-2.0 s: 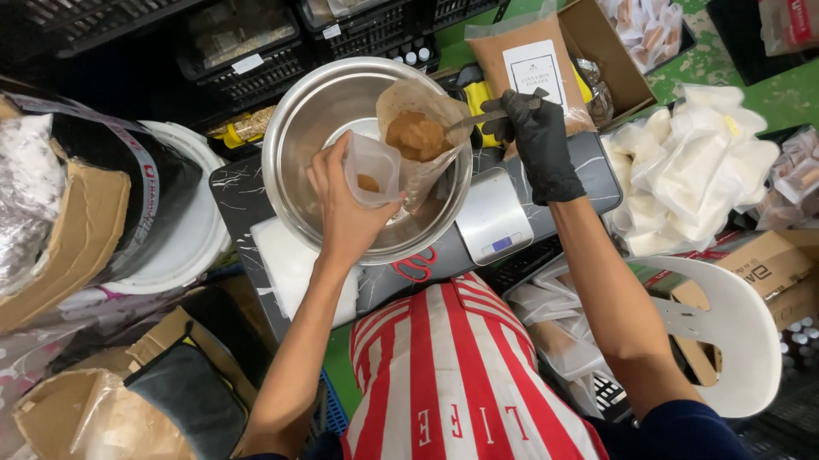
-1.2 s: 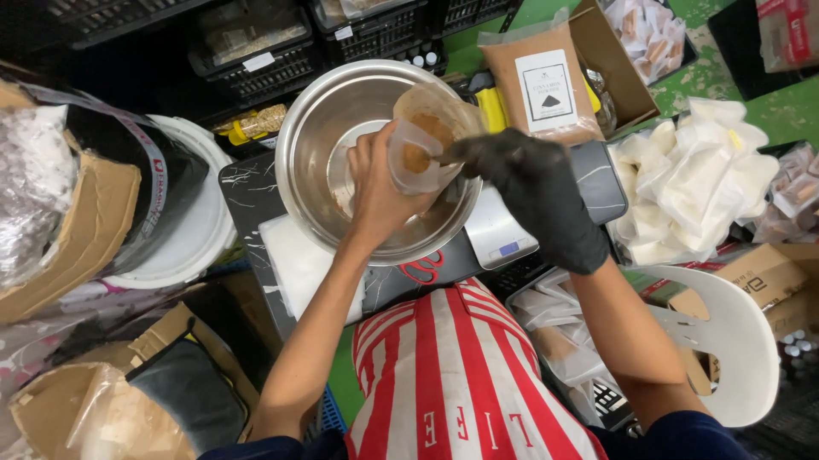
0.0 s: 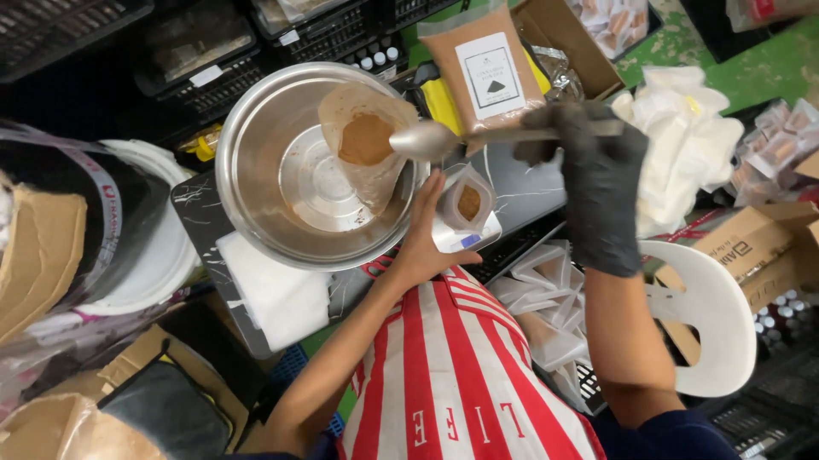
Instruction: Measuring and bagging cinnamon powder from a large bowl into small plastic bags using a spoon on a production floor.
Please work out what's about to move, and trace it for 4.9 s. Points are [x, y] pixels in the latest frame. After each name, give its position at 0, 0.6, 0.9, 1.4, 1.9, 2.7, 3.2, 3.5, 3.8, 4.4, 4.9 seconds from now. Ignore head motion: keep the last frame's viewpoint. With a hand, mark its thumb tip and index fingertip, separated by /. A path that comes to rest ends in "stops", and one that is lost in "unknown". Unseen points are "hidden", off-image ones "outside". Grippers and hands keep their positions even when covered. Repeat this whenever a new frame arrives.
small clear plastic pouch: [466, 201] [463, 204] [463, 204] [469, 204] [468, 207] [304, 190] [309, 186] [309, 176] [314, 165] [397, 197] [470, 207]
long metal spoon: [502, 135] [391, 132] [398, 130] [404, 131] [413, 127] [416, 121] [402, 133] [413, 120] [405, 123] [545, 143] [512, 147]
left hand: [472, 254]/[438, 181] [342, 186]/[334, 171] [423, 237]/[410, 198] [485, 250]/[457, 160] [480, 228]/[467, 173] [333, 201]/[279, 164] [339, 201]/[285, 158] [339, 199]/[288, 148] [341, 193]/[293, 135] [430, 225]/[392, 154] [501, 248]/[457, 167]
right hand: [562, 101]/[529, 119] [407, 112]/[411, 137] [412, 101]/[400, 120] [418, 102]/[408, 122] [434, 90]/[417, 111] [441, 90]/[427, 103] [418, 104]/[415, 118] [445, 87]/[434, 101] [455, 94]/[439, 122] [645, 113]/[598, 136] [583, 112]/[555, 130]

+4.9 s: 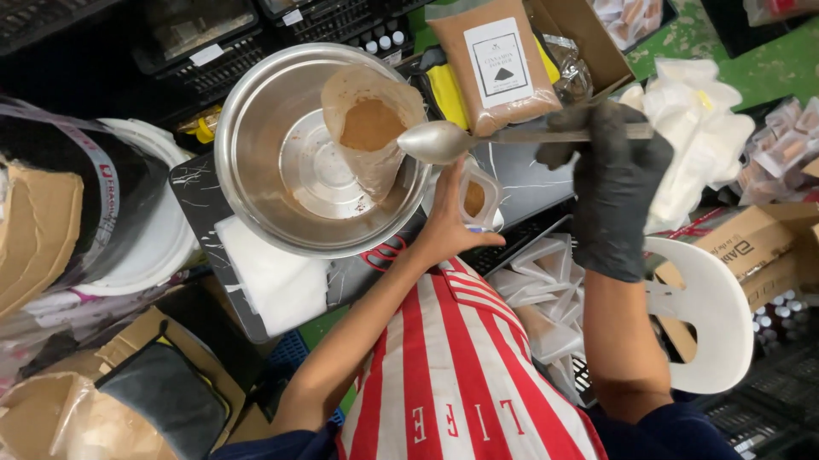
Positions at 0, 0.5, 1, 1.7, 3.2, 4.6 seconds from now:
long metal spoon: [522, 137] [391, 130] [399, 127] [421, 102] [424, 98] [443, 93]
left hand: [505, 241]/[463, 156] [342, 170]/[332, 160] [349, 170]/[343, 160] [369, 189]/[353, 170] [433, 222]/[427, 169] [478, 238]/[451, 147]
right hand: [598, 102]/[568, 120] [387, 114]/[395, 128] [392, 107]/[396, 131] [447, 72]/[427, 86] [455, 74]/[438, 83] [475, 65]/[454, 77]

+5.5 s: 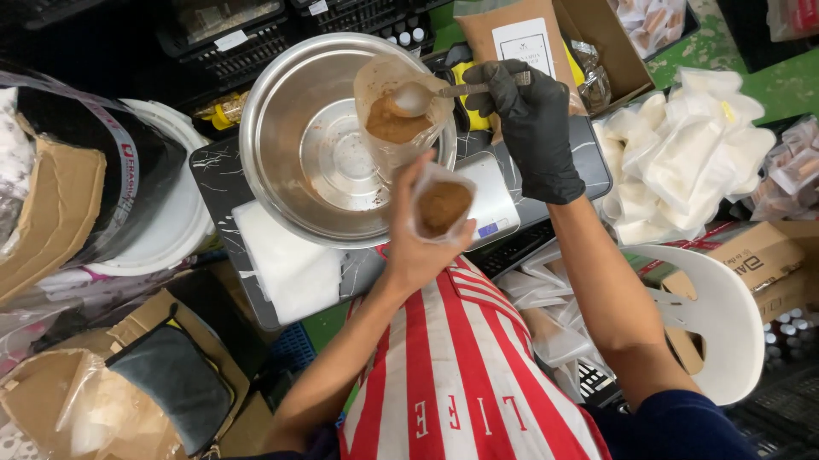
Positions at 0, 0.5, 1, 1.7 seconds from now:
small clear plastic pouch: [442, 206] [331, 145] [336, 135] [310, 231]
long metal spoon: [458, 91] [460, 93] [391, 122] hidden
left hand: [470, 220]/[428, 155] [362, 166]/[298, 113] [362, 160]/[302, 98] [342, 280]/[322, 108]
right hand: [492, 66]/[471, 76] [510, 63]/[486, 78] [418, 102]/[409, 113] [407, 196]/[406, 134]

